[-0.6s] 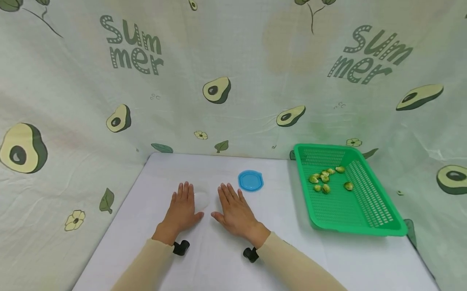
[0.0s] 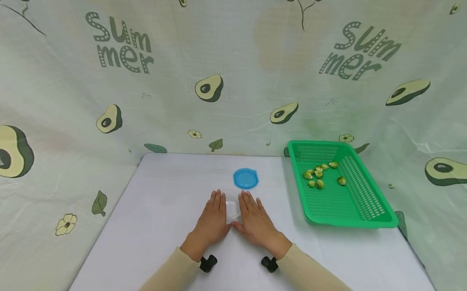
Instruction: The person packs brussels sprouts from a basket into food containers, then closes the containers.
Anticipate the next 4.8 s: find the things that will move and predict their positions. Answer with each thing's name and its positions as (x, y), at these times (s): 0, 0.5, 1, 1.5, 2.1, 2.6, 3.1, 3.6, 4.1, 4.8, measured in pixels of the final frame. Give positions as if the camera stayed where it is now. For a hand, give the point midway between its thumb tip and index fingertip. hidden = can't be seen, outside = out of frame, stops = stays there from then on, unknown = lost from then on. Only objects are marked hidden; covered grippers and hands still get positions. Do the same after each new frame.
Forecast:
clear round plastic container: (232, 209) (244, 213) stops
left hand: (227, 212) (237, 213) (233, 205) stops
right hand: (237, 211) (255, 211) (256, 210) (257, 210) (256, 210) (257, 210) (256, 207) (287, 181) (323, 159) (323, 165)

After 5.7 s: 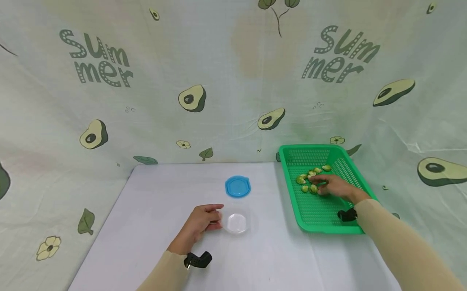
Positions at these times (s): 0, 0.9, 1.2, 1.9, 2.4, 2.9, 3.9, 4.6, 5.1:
green brussels sprout: (314, 189) (316, 190) (317, 184) (315, 175) (314, 171) (308, 172) (282, 177) (253, 195) (245, 202)
right hand: (318, 187) (319, 192) (321, 186) (319, 176) (316, 171) (311, 172) (285, 180) (254, 197) (247, 204)

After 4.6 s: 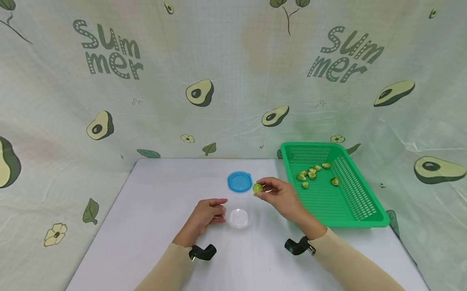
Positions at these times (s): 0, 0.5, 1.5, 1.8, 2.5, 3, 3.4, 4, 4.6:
green brussels sprout: (258, 188) (250, 195) (237, 205) (236, 206) (234, 208) (233, 210) (233, 211) (233, 211) (245, 214)
right hand: (259, 191) (251, 198) (237, 208) (236, 209) (234, 211) stops

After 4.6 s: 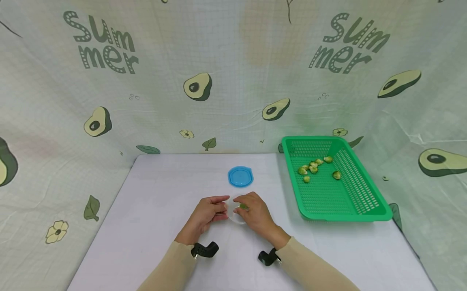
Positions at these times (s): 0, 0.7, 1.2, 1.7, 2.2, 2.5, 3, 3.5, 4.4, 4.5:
right hand: (234, 209) (240, 200) (244, 198) (264, 187) (307, 149) (310, 146) (304, 160) (304, 169) (307, 174) (306, 175)

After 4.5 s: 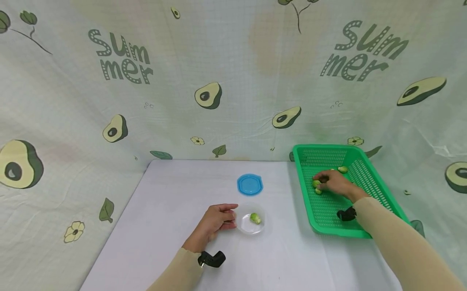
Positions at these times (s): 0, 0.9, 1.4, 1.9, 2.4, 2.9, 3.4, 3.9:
green brussels sprout: (317, 184) (319, 172) (320, 168) (312, 169) (300, 174) (282, 182) (264, 197) (255, 204)
right hand: (319, 184) (322, 173) (326, 169) (318, 171) (305, 175) (287, 185) (268, 199) (257, 207)

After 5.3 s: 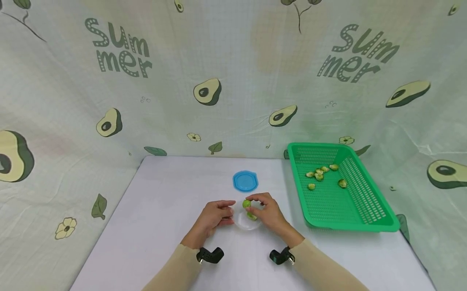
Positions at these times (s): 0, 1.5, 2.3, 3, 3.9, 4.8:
green brussels sprout: (247, 205) (245, 206) (243, 222) stops
right hand: (248, 206) (245, 208) (246, 208) (247, 207) (256, 197) (310, 162)

